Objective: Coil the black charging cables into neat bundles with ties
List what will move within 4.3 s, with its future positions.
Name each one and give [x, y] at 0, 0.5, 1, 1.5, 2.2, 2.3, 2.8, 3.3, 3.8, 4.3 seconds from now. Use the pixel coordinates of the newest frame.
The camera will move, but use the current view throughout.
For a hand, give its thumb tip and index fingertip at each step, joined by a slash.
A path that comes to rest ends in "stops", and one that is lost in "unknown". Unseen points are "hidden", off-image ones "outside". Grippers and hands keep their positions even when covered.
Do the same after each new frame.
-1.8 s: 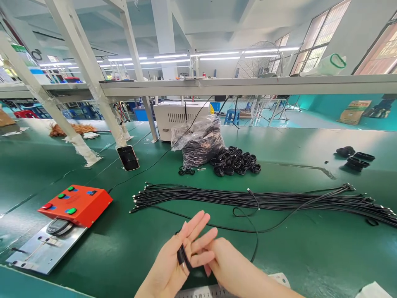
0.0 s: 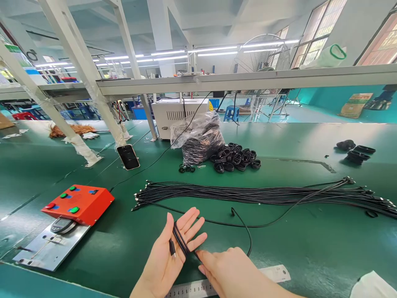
black charging cable: [181, 242] [191, 262] [178, 250] [181, 238] [184, 257] [182, 253] [183, 239] [194, 243] [194, 256] [200, 215]
left hand: [173, 212]/[194, 206] [192, 227]/[215, 236] [181, 222]/[192, 211] [180, 217]/[187, 205] [194, 238]/[208, 240] [191, 233]/[204, 227] [195, 229]/[204, 219] [206, 250]/[213, 241] [209, 261]/[220, 248] [222, 225]/[237, 222]
right hand: [206, 265]/[206, 267] [199, 254]/[208, 256] [207, 244]/[204, 248] [206, 265]/[213, 272] [196, 223]/[189, 232] [197, 225]/[190, 229] [208, 207]/[192, 223] [196, 264]/[191, 230] [194, 269]/[183, 244] [221, 215]/[208, 191]

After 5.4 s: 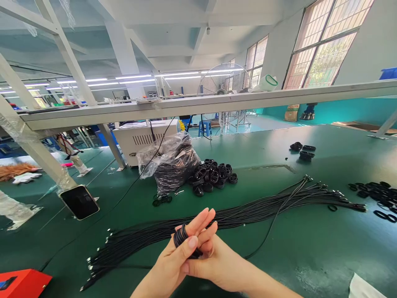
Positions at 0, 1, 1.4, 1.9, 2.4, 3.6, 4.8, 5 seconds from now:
black charging cable: [182, 238] [181, 238] [181, 239] [183, 250] [193, 256] [205, 260] [197, 259] [185, 247]
left hand: [193, 235]/[201, 211] [193, 223]/[204, 212] [187, 223]/[202, 210] [200, 250]/[214, 224] [213, 281]/[223, 254] [224, 291]/[213, 294] [216, 252]/[231, 248] [203, 238]/[213, 219]
right hand: [182, 268]/[176, 249] [206, 235]/[199, 211] [249, 198]/[241, 184] [216, 223]/[205, 205] [213, 233]/[203, 217] [198, 273]/[190, 256] [195, 226]/[201, 237] [192, 248]/[196, 263]

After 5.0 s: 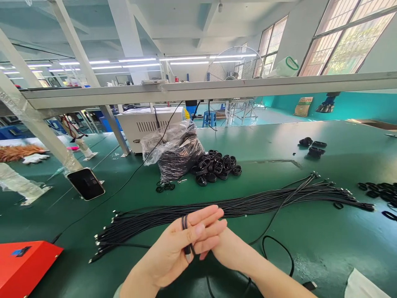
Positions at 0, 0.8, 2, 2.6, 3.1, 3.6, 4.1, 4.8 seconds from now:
black charging cable: [185, 232] [188, 229] [177, 227] [197, 245] [195, 248] [195, 247] [196, 244] [192, 251]
left hand: [204, 225]/[215, 208] [203, 218]/[207, 204] [191, 210]/[203, 199] [210, 225]/[224, 239] [212, 247]/[231, 251] [216, 274]/[234, 249] [215, 251]/[231, 229] [215, 247]/[228, 254]
right hand: [192, 233]/[195, 246] [215, 255]/[214, 260] [196, 244]/[194, 252] [210, 241]/[211, 243] [204, 223]/[204, 227] [214, 222]/[200, 214] [214, 228]/[208, 213] [210, 251]/[201, 211]

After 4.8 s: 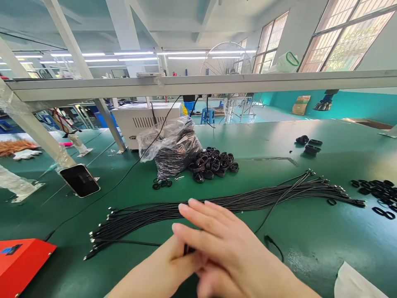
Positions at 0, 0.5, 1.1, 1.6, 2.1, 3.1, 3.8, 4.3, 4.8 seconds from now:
black charging cable: [188, 248] [186, 243] [188, 243] [176, 241] [190, 267] [174, 290] [200, 296] [181, 288] [186, 285]
white wiping cloth: [357, 284] [357, 284] [357, 284] [357, 284] [314, 284] [247, 265] [209, 282] [250, 217] [229, 285]
left hand: [212, 244]/[224, 250] [208, 260]/[225, 243] [207, 262]/[226, 246] [200, 258]/[211, 240] [213, 288]/[225, 282] [203, 297]/outside outside outside/[216, 258] [206, 286]/[202, 230]
right hand: [206, 249]/[198, 209] [235, 194]/[226, 198] [217, 206]/[206, 201] [277, 179]/[256, 177] [307, 257]/[316, 275] [238, 223]/[244, 238] [199, 254]/[194, 293] [250, 204]/[248, 213] [237, 243]/[215, 245]

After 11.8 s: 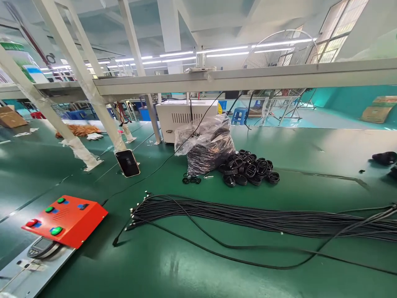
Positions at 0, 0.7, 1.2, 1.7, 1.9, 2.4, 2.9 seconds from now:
black charging cable: [239, 247] [239, 247] [239, 247] [210, 227] [201, 228] [193, 237] [204, 255]

